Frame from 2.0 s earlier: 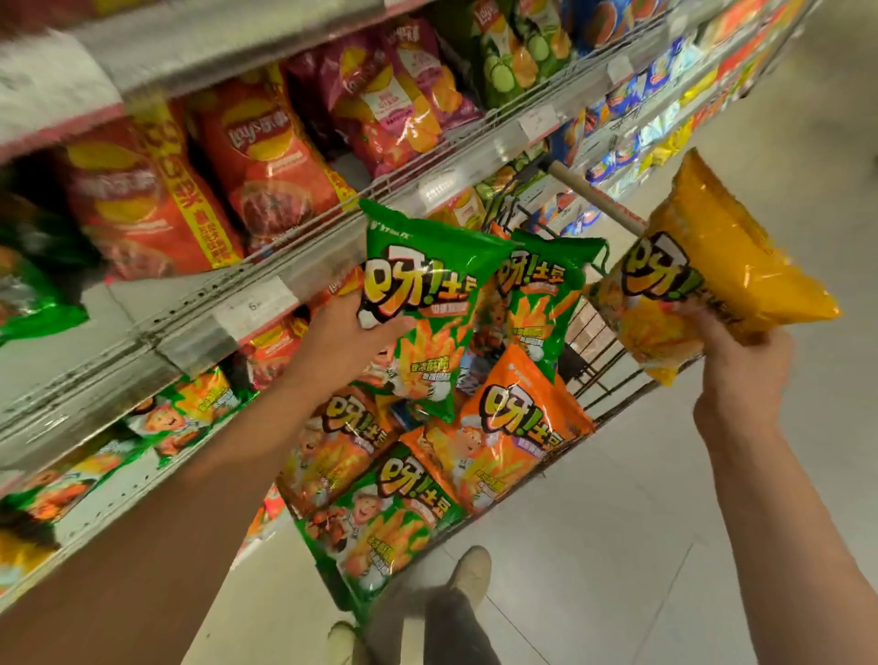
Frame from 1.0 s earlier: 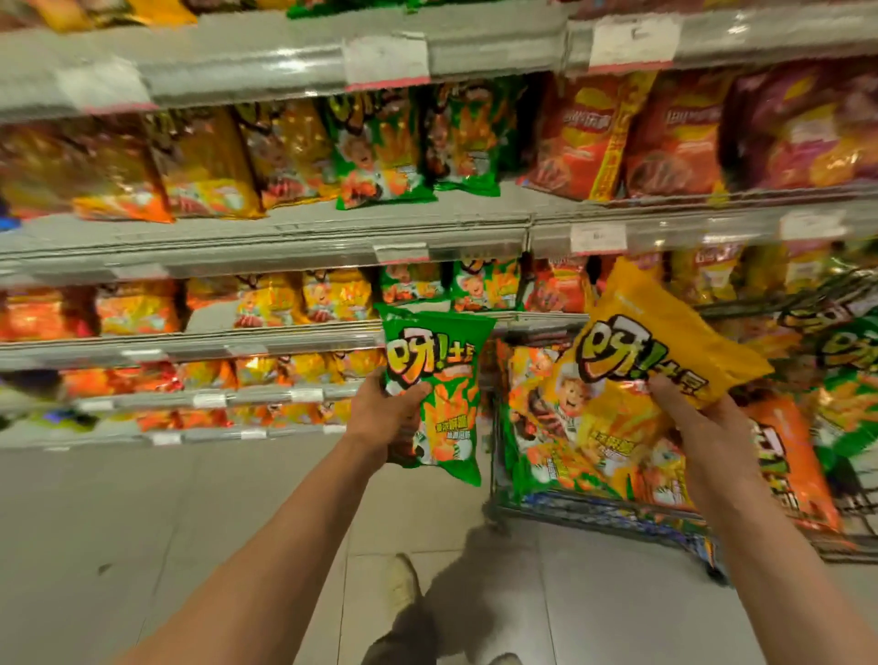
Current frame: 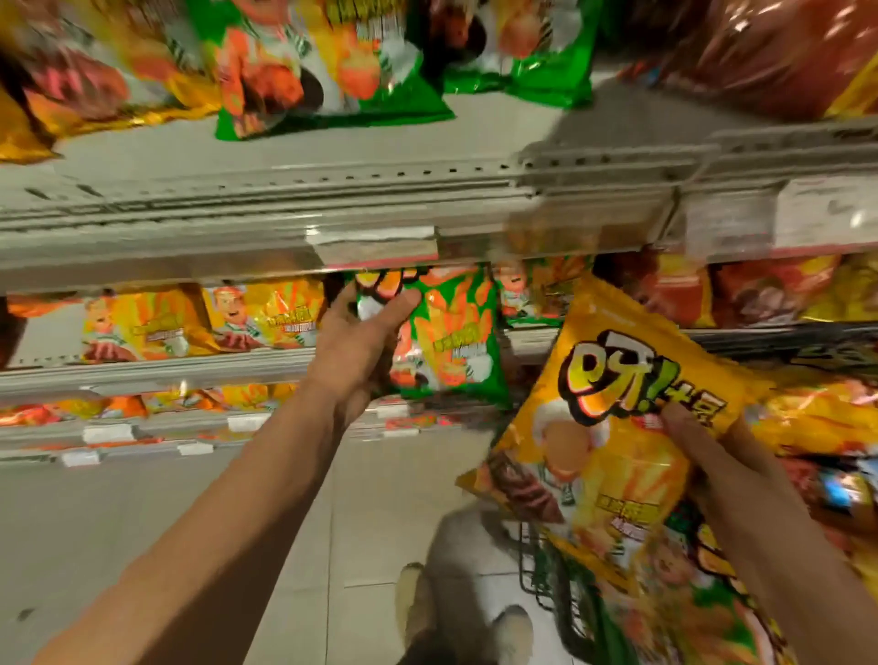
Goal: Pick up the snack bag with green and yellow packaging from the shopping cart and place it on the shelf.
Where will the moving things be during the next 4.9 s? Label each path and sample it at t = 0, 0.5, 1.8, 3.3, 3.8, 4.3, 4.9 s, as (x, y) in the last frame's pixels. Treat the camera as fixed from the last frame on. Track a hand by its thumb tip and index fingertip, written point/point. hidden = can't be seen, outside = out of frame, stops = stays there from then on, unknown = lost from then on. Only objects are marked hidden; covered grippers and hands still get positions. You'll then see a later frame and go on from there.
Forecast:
green potato snack bag: (432, 329) (401, 289) (404, 302) stops
yellow potato snack bag: (610, 425) (593, 390) (661, 454) (354, 38) (163, 97) (183, 62) (33, 51)
left hand: (417, 292)/(397, 294) (397, 271)/(368, 257) (396, 384)/(373, 299) (160, 236)/(110, 125) outside outside outside
right hand: (672, 406)/(659, 379) (646, 377)/(624, 349) (813, 472)/(710, 372) outside outside/(180, 17) outside outside/(39, 61)

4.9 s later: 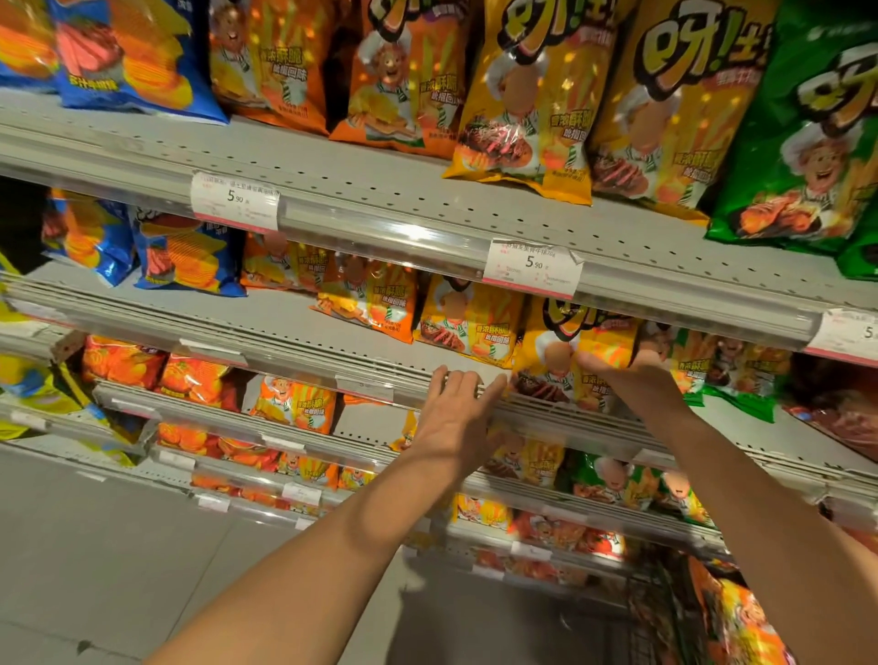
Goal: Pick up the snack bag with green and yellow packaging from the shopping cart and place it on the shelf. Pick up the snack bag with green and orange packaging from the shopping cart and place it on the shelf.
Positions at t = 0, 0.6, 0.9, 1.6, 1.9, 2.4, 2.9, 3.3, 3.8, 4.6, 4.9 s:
green potato snack bag: outside outside outside outside outside outside outside outside outside (828, 453) (767, 400)
left hand: (508, 429)/(500, 372) (514, 426)/(504, 374) (557, 437)/(551, 393) outside/(833, 643) outside outside outside outside outside (824, 478)/(791, 443) (778, 391)/(735, 369)
right hand: (576, 356)/(597, 370) (564, 373)/(584, 330) (667, 437)/(700, 393) outside outside outside outside outside outside outside outside

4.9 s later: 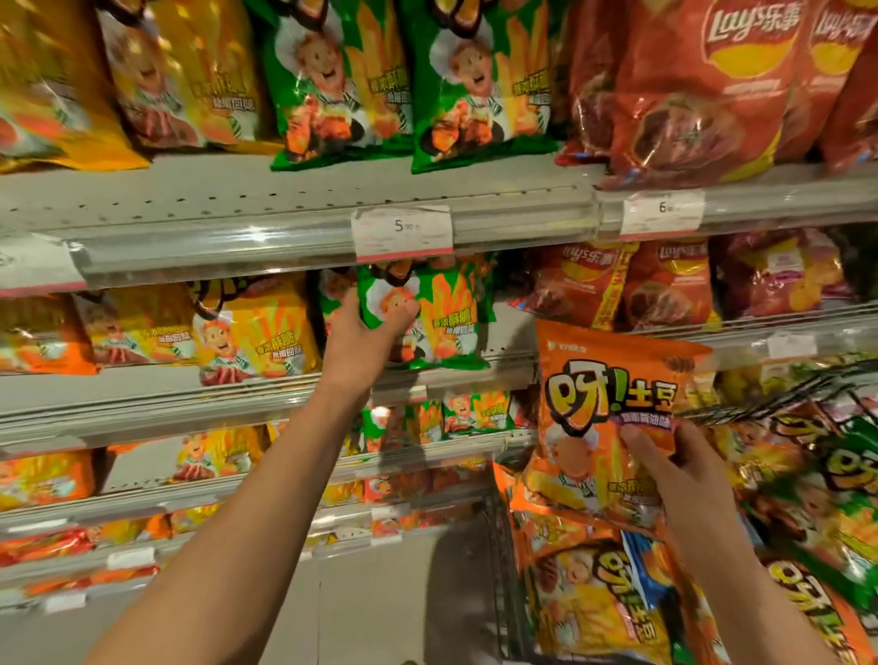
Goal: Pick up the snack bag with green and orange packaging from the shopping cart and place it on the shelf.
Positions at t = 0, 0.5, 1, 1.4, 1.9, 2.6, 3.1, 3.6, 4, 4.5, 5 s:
green potato snack bag: (423, 313) (383, 312) (372, 304) stops
orange potato snack bag: (608, 422) (568, 420) (565, 409) (522, 424) (289, 441) (124, 503) (129, 454) (137, 433) (127, 427) (137, 422) (123, 438)
left hand: (413, 302)/(393, 292) (374, 306)/(335, 296) (404, 362)/(393, 322) (392, 422)/(375, 379) (147, 437)/(130, 388) (55, 533)/(61, 494) (68, 533)/(63, 503) (84, 520)/(69, 499) (89, 520)/(71, 499) (96, 518)/(75, 488) (102, 533)/(88, 491)
right hand: (630, 429)/(631, 424) (591, 425)/(593, 415) (591, 409)/(589, 397) (538, 427)/(537, 399) (288, 442)/(302, 421) (127, 494)/(129, 480) (136, 428)/(121, 421) (124, 432)/(129, 436) (101, 444)/(140, 440) (126, 442)/(162, 424) (121, 463)/(124, 430)

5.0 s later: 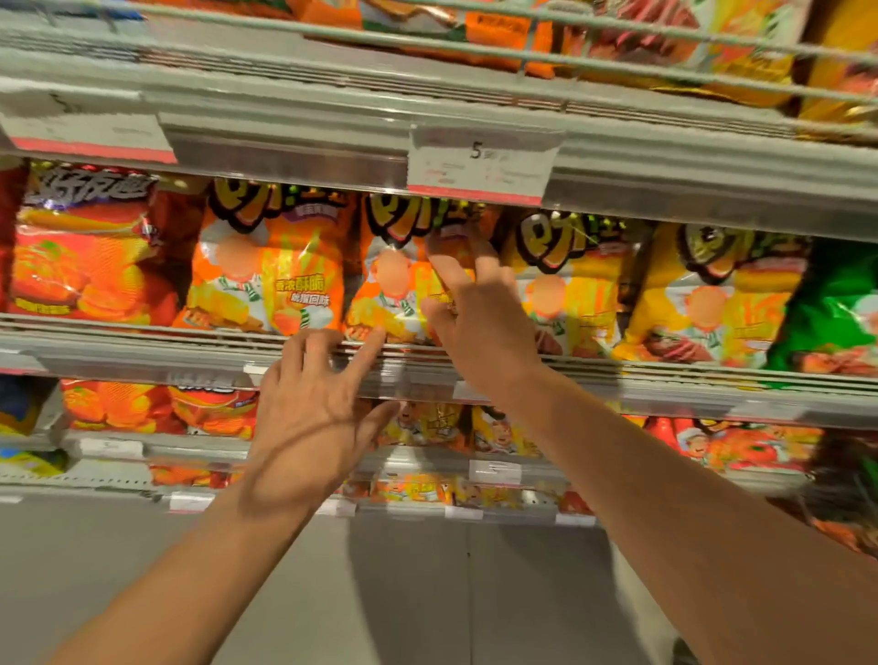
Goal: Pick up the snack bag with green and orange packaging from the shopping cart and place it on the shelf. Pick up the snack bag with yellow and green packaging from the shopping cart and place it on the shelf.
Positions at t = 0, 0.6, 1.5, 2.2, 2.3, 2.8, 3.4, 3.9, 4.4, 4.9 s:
left hand: (391, 403)/(368, 335) (610, 475)/(583, 404) outside outside outside outside unknown
right hand: (429, 301)/(435, 252) (737, 450)/(748, 376) outside outside outside outside unknown

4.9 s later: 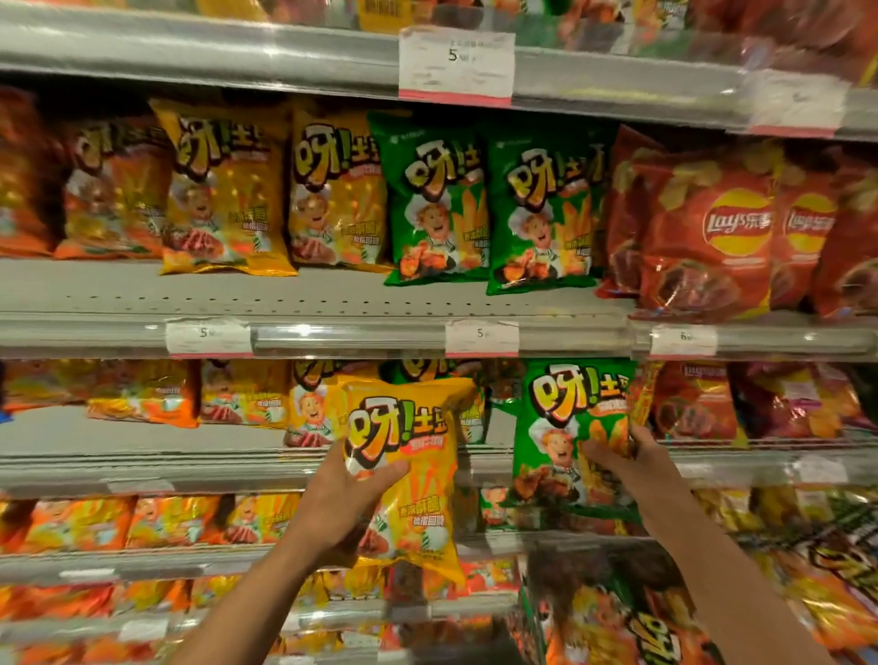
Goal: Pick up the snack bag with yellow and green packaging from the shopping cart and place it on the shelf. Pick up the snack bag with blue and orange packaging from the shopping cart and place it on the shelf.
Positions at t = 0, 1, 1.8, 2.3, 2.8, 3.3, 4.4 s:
green potato snack bag: (576, 436) (523, 404) (505, 401) stops
yellow potato snack bag: (401, 473) (418, 472) (176, 429) (194, 400) (217, 403) (223, 408) hidden
left hand: (405, 464)/(375, 440) (420, 466)/(389, 452) (168, 408)/(158, 397) (200, 371)/(187, 378) (208, 382)/(209, 375) (196, 370)/(195, 384) (649, 642)/(643, 602)
right hand: (581, 444)/(591, 433) (528, 403)/(542, 394) (308, 429)/(310, 407) (296, 436)/(298, 402) (228, 447)/(230, 415) (232, 454)/(233, 414) outside

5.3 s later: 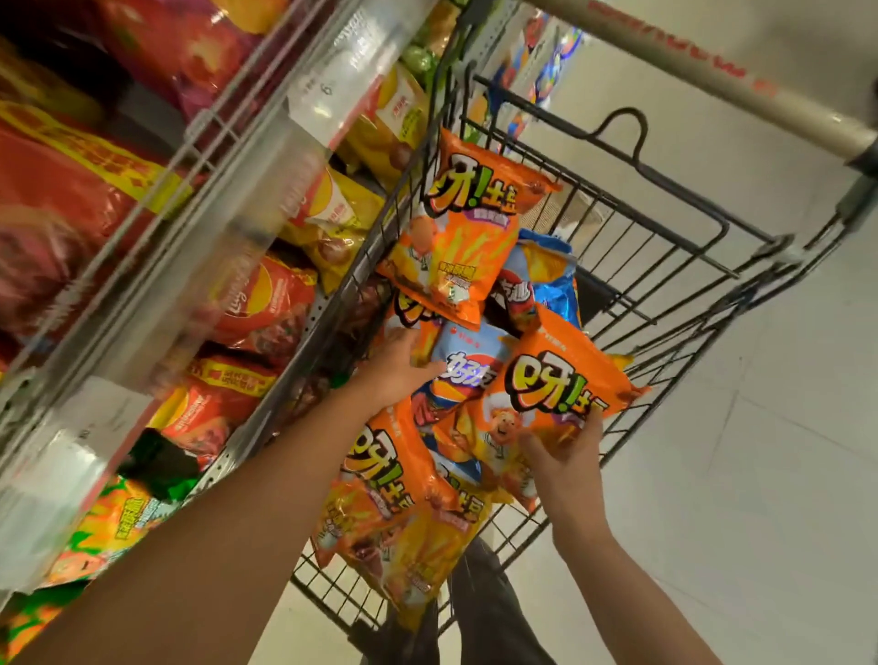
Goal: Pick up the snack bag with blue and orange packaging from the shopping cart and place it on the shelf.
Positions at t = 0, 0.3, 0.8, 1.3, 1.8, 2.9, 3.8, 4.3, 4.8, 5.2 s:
blue chip bag: (456, 384) (465, 368) (483, 345) (293, 614) hidden hidden hidden hidden hidden hidden
orange potato snack bag: (546, 404) (522, 408) (561, 391) outside hidden hidden hidden hidden hidden hidden
left hand: (445, 366)/(428, 338) (473, 379)/(461, 363) (481, 342)/(465, 319) (372, 450)/(342, 387) unknown
right hand: (519, 421)/(570, 387) (511, 414)/(560, 388) (564, 406)/(622, 363) (542, 505)/(515, 429) outside unknown

